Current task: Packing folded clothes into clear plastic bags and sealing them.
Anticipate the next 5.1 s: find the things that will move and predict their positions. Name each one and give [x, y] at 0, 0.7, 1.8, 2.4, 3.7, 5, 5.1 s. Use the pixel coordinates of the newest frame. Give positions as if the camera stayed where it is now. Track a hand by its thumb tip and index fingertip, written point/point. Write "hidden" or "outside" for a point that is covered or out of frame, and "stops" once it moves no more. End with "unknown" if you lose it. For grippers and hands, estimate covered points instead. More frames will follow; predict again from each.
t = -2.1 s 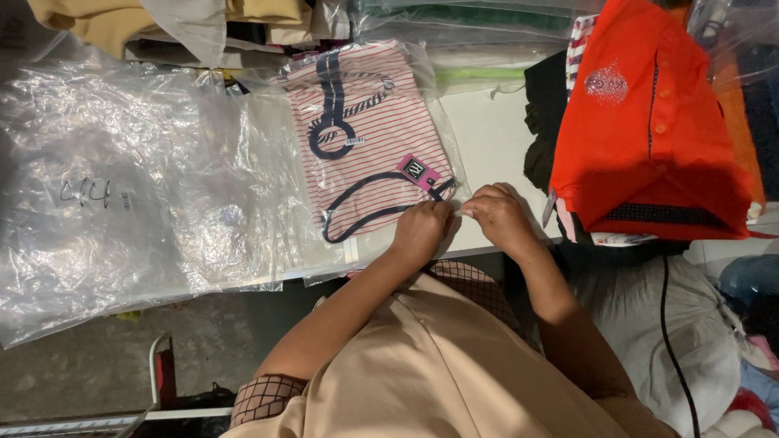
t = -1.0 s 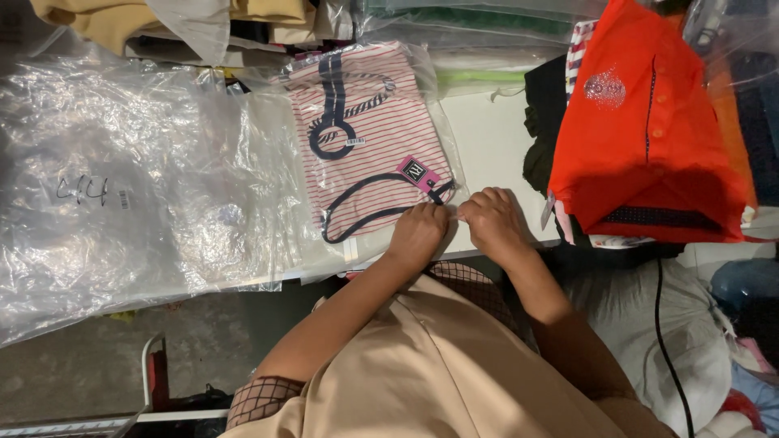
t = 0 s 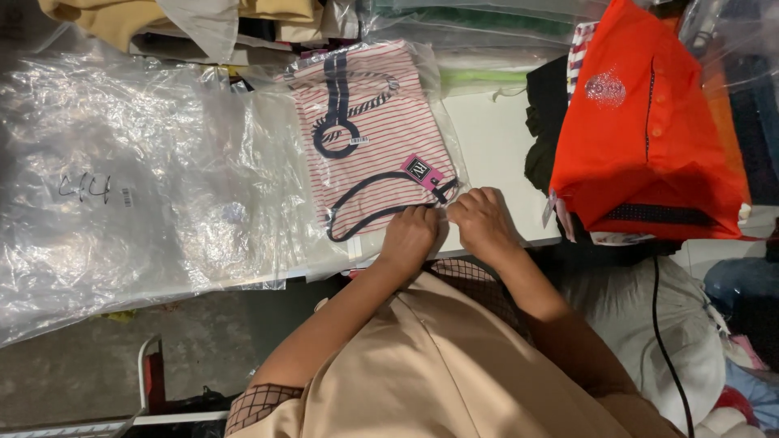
left hand: [433, 225]/[430, 221] [429, 227]/[427, 222] [428, 227]/[427, 223] [431, 227]/[428, 224] [417, 230]/[416, 224] [411, 234]/[407, 230] [411, 235]/[407, 230]
right hand: [462, 217]/[455, 218] [446, 221]/[446, 221] [446, 221]/[447, 222] [446, 221]/[445, 222] [435, 220]/[436, 222] [422, 224]/[422, 226] [423, 224]/[424, 226]

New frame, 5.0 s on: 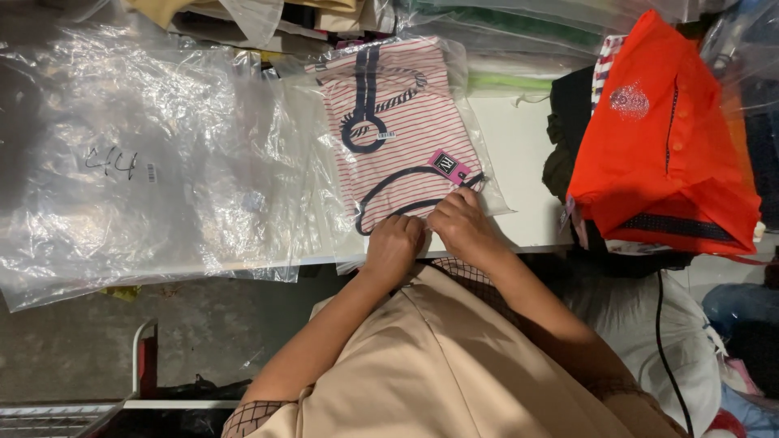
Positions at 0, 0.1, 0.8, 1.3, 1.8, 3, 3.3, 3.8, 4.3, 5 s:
left hand: [420, 235]/[417, 230] [420, 236]/[417, 230] [410, 237]/[406, 234] [406, 236]/[404, 231] [402, 241]/[401, 233] [392, 245]/[389, 239] [387, 246]/[383, 238] [391, 253]/[382, 241] [384, 240]/[377, 237] [372, 239]/[365, 238]
right hand: [434, 225]/[434, 227] [434, 225]/[435, 227] [424, 228]/[424, 228] [428, 224]/[426, 226] [415, 229]/[415, 228] [408, 230]/[407, 232] [402, 238]/[401, 231] [399, 234]/[398, 233] [390, 236]/[390, 234] [381, 238]/[381, 234]

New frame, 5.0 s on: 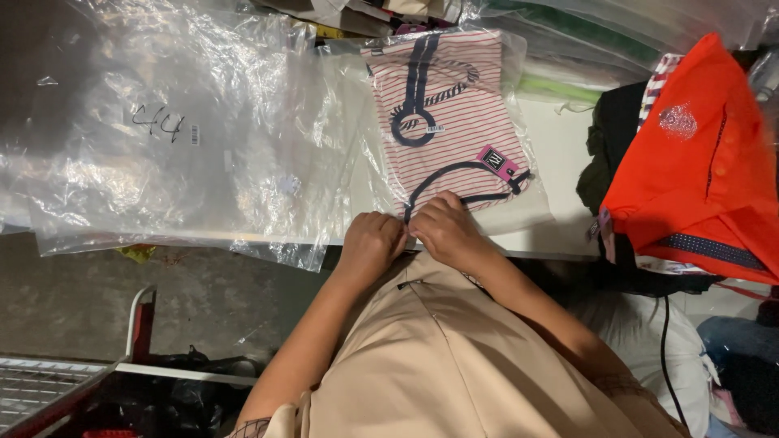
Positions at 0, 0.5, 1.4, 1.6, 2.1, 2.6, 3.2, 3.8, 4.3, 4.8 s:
pink striped shirt in clear bag: [446, 130] [444, 131] [457, 135] [462, 132] [460, 141] [459, 147] [464, 165] [480, 177] [594, 210] outside
left hand: [405, 233]/[398, 232] [397, 235]/[390, 232] [397, 241]/[392, 239] [397, 245]/[391, 247] [393, 249]/[391, 249] [397, 261]/[395, 260] [324, 164]/[295, 135] [377, 113]/[358, 76] [521, 140]/[502, 126] outside
right hand: [413, 234]/[414, 230] [420, 229]/[416, 228] [414, 239]/[413, 237] [428, 245]/[429, 241] [513, 226]/[511, 224] [558, 211]/[557, 210] [511, 218]/[514, 210] [515, 222]/[515, 220] [618, 269]/[614, 260] outside

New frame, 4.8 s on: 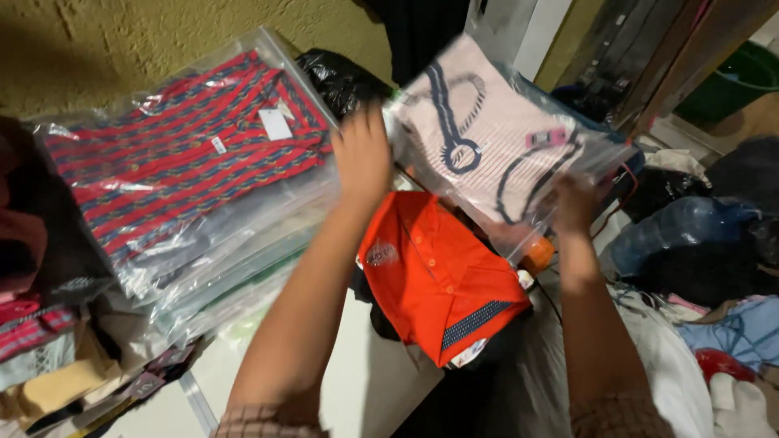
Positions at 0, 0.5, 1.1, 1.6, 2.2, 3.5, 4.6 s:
pink striped shirt in clear bag: [499, 144] [513, 159] [502, 157] [502, 157] [502, 157] hidden hidden
orange folded polo shirt: [436, 276] [436, 276] [436, 276] [445, 225] [463, 237] [326, 348] [340, 343]
left hand: [381, 139]/[375, 111] [365, 350]/[355, 326] [352, 354]/[345, 333] [342, 372]/[336, 352] [333, 379]/[336, 365] outside outside
right hand: [555, 180]/[557, 181] [546, 196]/[548, 194] [442, 260]/[459, 236] [365, 221]/[386, 190] [412, 189]/[411, 185] [311, 400]/[291, 369] outside/[269, 431]

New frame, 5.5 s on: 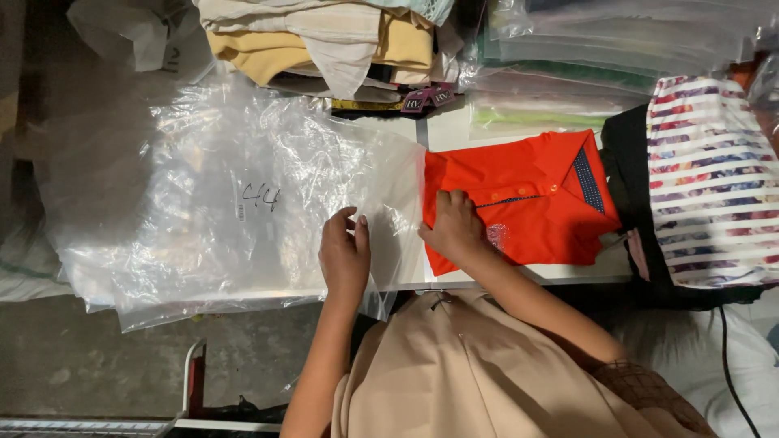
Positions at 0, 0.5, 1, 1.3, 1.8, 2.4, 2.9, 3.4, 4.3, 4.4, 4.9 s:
orange folded polo shirt: [517, 202] [543, 205] [481, 216] [457, 222] [438, 227] [463, 224] [413, 217] [467, 232] [439, 205] [433, 200] [409, 216]
clear plastic bag marked 44: [290, 201] [307, 202] [287, 206] [271, 205] [275, 203] [327, 193] [316, 190] [389, 195] [397, 191] [392, 189] [379, 212]
left hand: [361, 219]/[352, 210] [414, 221]/[411, 200] [384, 212]/[383, 194] [404, 228]/[402, 206] [382, 276]/[375, 241] [408, 284]/[398, 254] [403, 286]/[394, 256] [428, 307]/[432, 274] [428, 324]/[439, 296] [424, 328]/[432, 302] [396, 345]/[412, 311]
right hand: [423, 221]/[442, 190] [498, 223]/[500, 185] [412, 248]/[403, 235] [385, 219]/[373, 215] [378, 189]/[378, 158] [404, 245]/[409, 198] [326, 240]/[325, 198] [443, 197]/[485, 148] [380, 169]/[388, 144] [378, 149]/[387, 131] [362, 174]/[387, 127]

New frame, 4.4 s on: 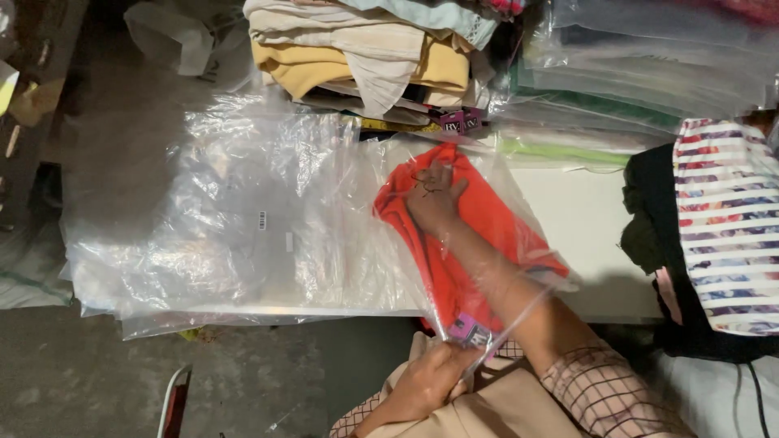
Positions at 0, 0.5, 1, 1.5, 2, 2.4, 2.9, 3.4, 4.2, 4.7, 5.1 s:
orange folded polo shirt: [465, 243] [443, 257] [429, 243] [433, 240] [440, 241] [437, 241] [452, 244] [469, 209] [461, 212] stops
clear plastic bag marked 44: [453, 234] [438, 255] [424, 248] [434, 251] [447, 256] [445, 253] [455, 252] [473, 224] [463, 218] stops
left hand: [462, 376]/[475, 350] [430, 391]/[452, 356] [433, 396]/[452, 360] [428, 307]/[396, 265] [421, 310]/[387, 270] [341, 210]/[315, 194] [355, 186]/[341, 171] [403, 176]/[394, 155] [456, 332]/[437, 285] [441, 292]/[438, 281] [437, 300]/[434, 278]
right hand: [416, 188]/[426, 173] [401, 211]/[430, 169] [361, 220]/[365, 183] [393, 224]/[399, 185] [428, 265]/[436, 225] [495, 292]/[476, 272] [479, 157]/[489, 155] [514, 168]/[549, 146] [555, 289]/[570, 270] [512, 323]/[515, 317] [506, 287]/[504, 272]

